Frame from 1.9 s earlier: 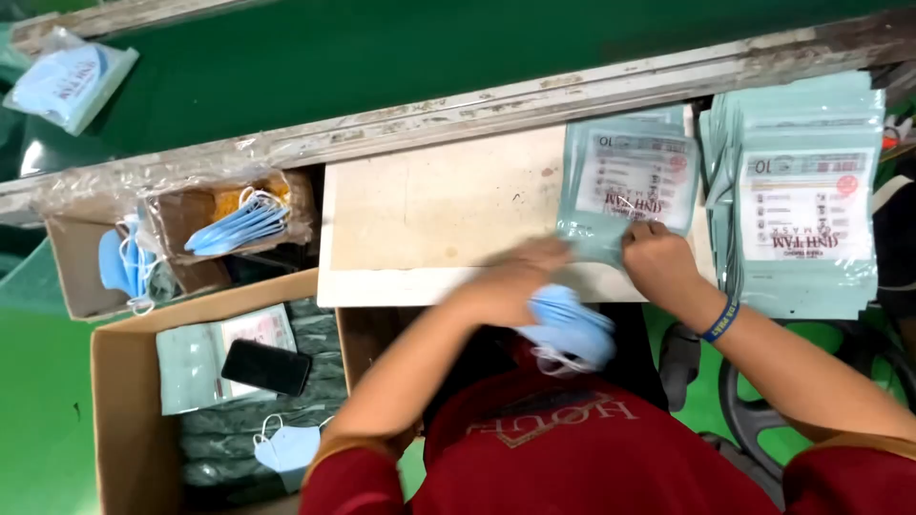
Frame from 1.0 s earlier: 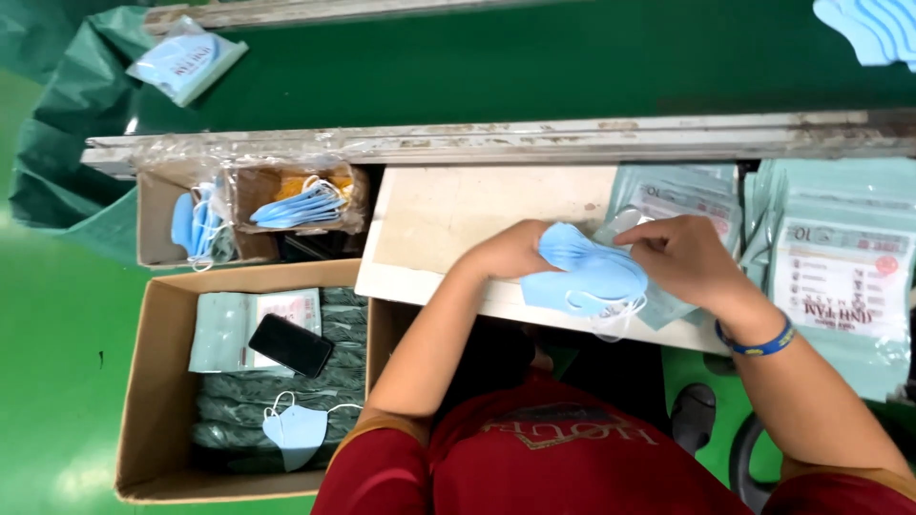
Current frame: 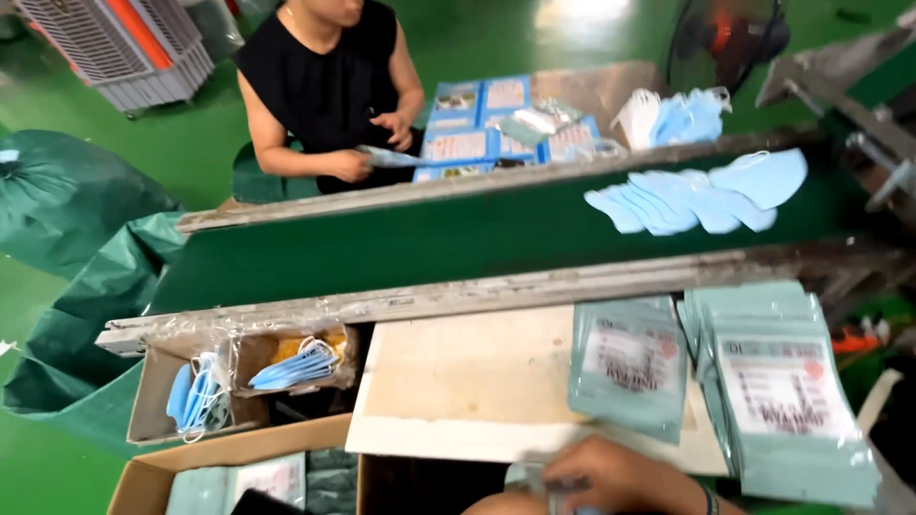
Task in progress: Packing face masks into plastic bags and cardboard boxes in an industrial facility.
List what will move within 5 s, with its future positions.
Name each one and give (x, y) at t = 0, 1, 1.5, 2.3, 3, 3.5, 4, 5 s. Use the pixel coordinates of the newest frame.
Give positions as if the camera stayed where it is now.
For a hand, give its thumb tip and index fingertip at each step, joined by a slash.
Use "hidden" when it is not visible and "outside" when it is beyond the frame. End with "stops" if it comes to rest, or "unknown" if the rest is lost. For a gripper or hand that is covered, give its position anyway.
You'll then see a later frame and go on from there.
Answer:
printed plastic mask bag: (535, 484) (580, 455) (601, 456) (321, 262) stops
stack of blue face masks: (529, 407) (578, 466) (597, 467) (312, 249) stops
left hand: (554, 477)/(566, 471) (555, 445)/(549, 420) (543, 442)/(536, 441) (442, 373)/(414, 343) (457, 381)/(441, 361) (455, 383)/(444, 364) (470, 378)/(458, 358) (472, 386)/(461, 367)
right hand: (567, 509)/(557, 488) (572, 441)/(578, 439) (630, 434)/(628, 432) (560, 415)/(555, 412) (483, 472)/(471, 452) unknown

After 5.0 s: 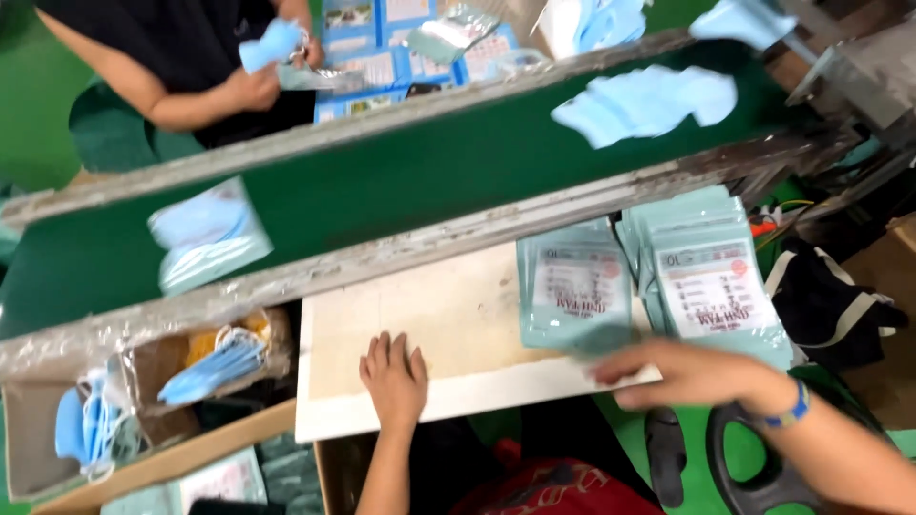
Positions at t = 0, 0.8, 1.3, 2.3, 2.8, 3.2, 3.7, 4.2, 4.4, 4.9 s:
printed plastic mask bag: (577, 290) (577, 290) (577, 290) (577, 290) (577, 290) (573, 278) (578, 292) (544, 315) (553, 312) (543, 402)
stack of blue face masks: (644, 104) (507, 146) (508, 157) (471, 378) (488, 388) (561, 412) (582, 428) (505, 352) (497, 336) (554, 400)
left hand: (417, 353)/(402, 336) (437, 290)/(411, 267) (509, 175)/(466, 153) (465, 374)/(456, 336) (474, 420)/(468, 382) (543, 422)/(552, 351) (572, 424)/(581, 389) (511, 354)/(507, 338) (496, 349)/(497, 338) (543, 423)/(549, 411)
right hand: (624, 404)/(588, 378) (529, 166)/(550, 160) (525, 178)/(534, 152) (481, 374)/(476, 352) (509, 414)/(496, 387) (585, 338)/(585, 332) (569, 332)/(560, 320) (523, 353)/(511, 325) (502, 361)/(492, 327) (538, 398)/(524, 361)

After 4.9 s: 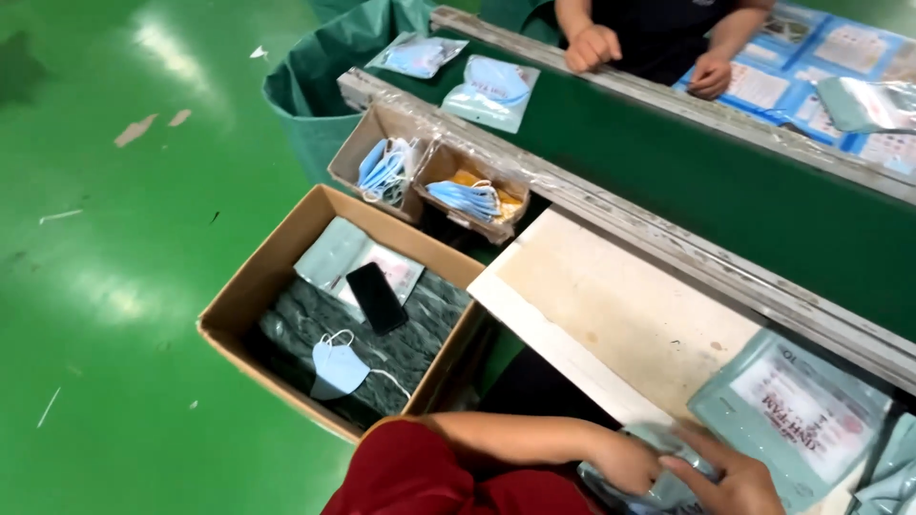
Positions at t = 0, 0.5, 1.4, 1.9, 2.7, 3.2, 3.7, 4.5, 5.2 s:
printed plastic mask bag: (655, 469) (684, 477) (693, 389) (536, 83) stops
stack of blue face masks: (673, 479) (686, 479) (668, 389) (625, 114) stops
left hand: (644, 481)/(655, 481) (677, 464)/(678, 455) (653, 337)/(653, 337) (603, 316)/(600, 288) (597, 319)/(598, 301) (592, 316)/(591, 303) (583, 311)/(583, 301) stops
right hand: (675, 462)/(694, 426) (707, 457)/(717, 443) (803, 471)/(855, 438) (800, 458)/(865, 460) (808, 470)/(867, 481) (807, 466)/(874, 481) (817, 469)/(865, 473) (809, 469)/(858, 473) (806, 468)/(848, 469)

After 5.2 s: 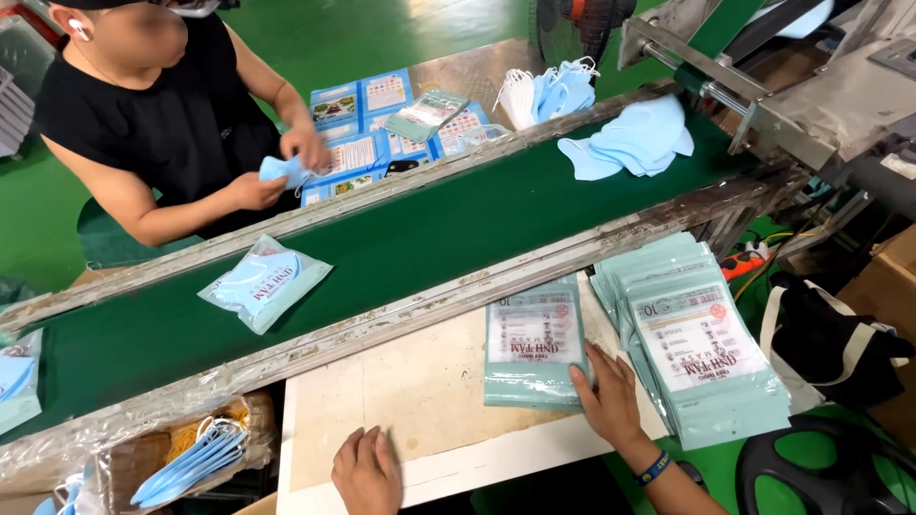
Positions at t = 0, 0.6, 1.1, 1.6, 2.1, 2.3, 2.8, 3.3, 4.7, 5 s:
stack of blue face masks: (627, 140) (627, 140) (506, 201) (481, 211) (434, 440) (433, 448) (454, 445) (467, 449) (557, 493) (556, 479)
left hand: (382, 438)/(376, 429) (387, 438)/(378, 429) (402, 362)/(385, 341) (489, 223)/(455, 205) (442, 462)/(418, 399) (445, 463)/(424, 414) (454, 458)/(436, 408) (463, 452)/(455, 414) (542, 501)/(542, 480) (540, 491)/(541, 460)
right hand: (575, 372)/(588, 345) (571, 349)/(577, 314) (518, 216)/(539, 214) (505, 227)/(506, 222) (483, 469)/(458, 410) (460, 465)/(438, 416) (468, 444)/(465, 401) (478, 454)/(477, 423) (549, 382)/(539, 365) (526, 377)/(516, 375)

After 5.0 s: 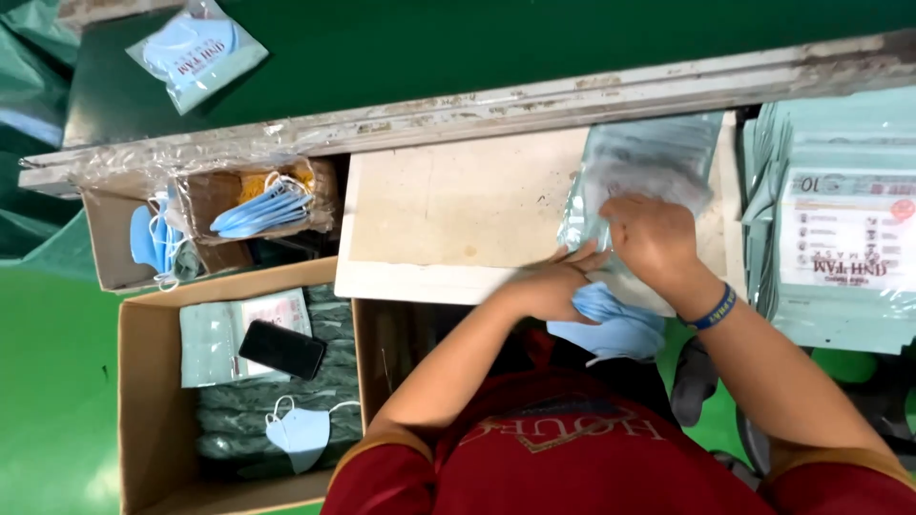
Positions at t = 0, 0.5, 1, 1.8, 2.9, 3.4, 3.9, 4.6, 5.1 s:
printed plastic mask bag: (634, 200) (636, 235) (588, 295) (601, 328) (331, 21) stops
stack of blue face masks: (610, 323) (549, 272) (602, 285) (600, 340) (318, 17) stops
left hand: (587, 327)/(597, 300) (546, 270)/(541, 252) (563, 297)/(580, 297) (583, 307)/(573, 271) (444, 221)/(422, 199) (457, 236)/(439, 218) stops
right hand: (617, 218)/(606, 213) (583, 257)/(585, 222) (551, 365)/(549, 336) (608, 301)/(605, 289) (650, 225)/(691, 186) (675, 241)/(709, 209) (669, 228)/(706, 202) (657, 227)/(700, 198) (657, 229)/(700, 200)

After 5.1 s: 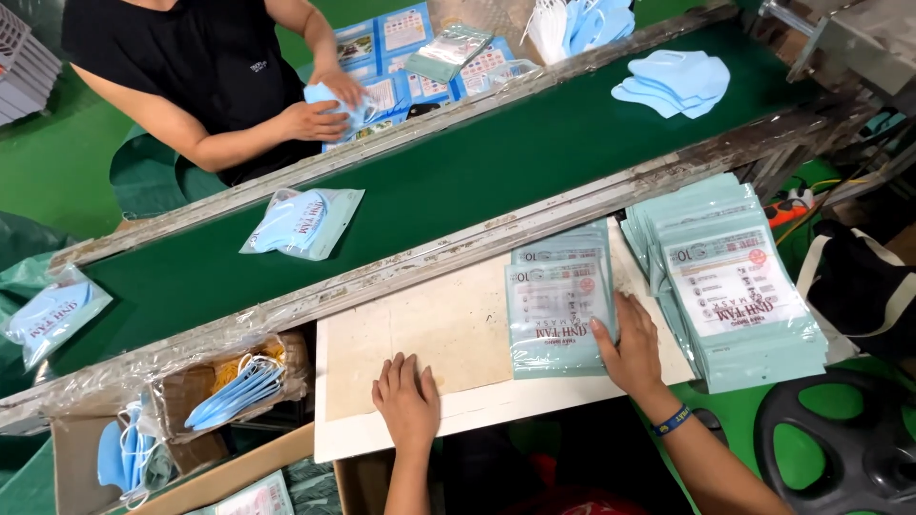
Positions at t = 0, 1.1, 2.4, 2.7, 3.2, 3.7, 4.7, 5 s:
stack of blue face masks: (673, 83) (673, 83) (472, 172) (478, 175) (498, 268) (464, 367) (517, 360) (484, 469)
left hand: (426, 372)/(412, 358) (424, 368)/(415, 359) (425, 238)/(409, 235) (471, 164)/(449, 176) (493, 293)/(441, 223) (476, 402)/(427, 341) (484, 447)/(468, 376) (463, 463)/(467, 424)
right hand: (593, 324)/(618, 294) (594, 326)/(617, 296) (505, 175)/(522, 154) (499, 184)/(509, 167) (531, 280)/(516, 264) (475, 391)/(465, 344) (513, 411)/(498, 388) (559, 393)/(554, 383)

